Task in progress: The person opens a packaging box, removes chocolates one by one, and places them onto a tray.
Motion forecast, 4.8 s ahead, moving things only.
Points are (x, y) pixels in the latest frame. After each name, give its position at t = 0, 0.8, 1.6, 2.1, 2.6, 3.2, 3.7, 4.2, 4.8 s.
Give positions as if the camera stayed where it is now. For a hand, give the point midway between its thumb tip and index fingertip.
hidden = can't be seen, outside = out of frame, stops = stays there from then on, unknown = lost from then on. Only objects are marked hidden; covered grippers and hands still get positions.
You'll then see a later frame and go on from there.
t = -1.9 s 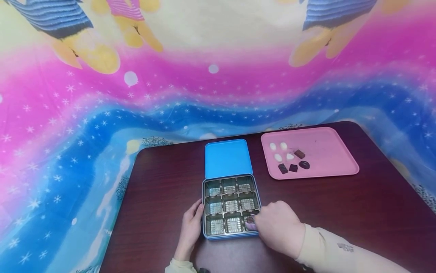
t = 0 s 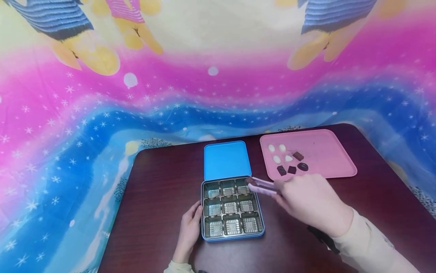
pink plastic tongs: (266, 188) (294, 148) (299, 156) (298, 156) (298, 155) (304, 144) (301, 148) (302, 143) (296, 156)
brown rectangular chocolate: (250, 182) (281, 144) (285, 154) (284, 154) (282, 153) (293, 141) (292, 144) stops
right hand: (282, 195) (308, 157) (310, 162) (308, 162) (307, 161) (314, 149) (312, 153) (309, 150) (307, 168)

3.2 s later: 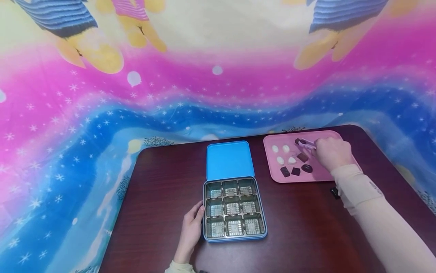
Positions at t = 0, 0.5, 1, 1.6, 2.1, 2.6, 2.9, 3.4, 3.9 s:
pink plastic tongs: (309, 145) (306, 149) (307, 145) (300, 158) (292, 199) (291, 202) stops
right hand: (319, 151) (317, 155) (314, 152) (311, 170) (303, 204) (303, 211) (303, 216) (304, 217) (300, 207)

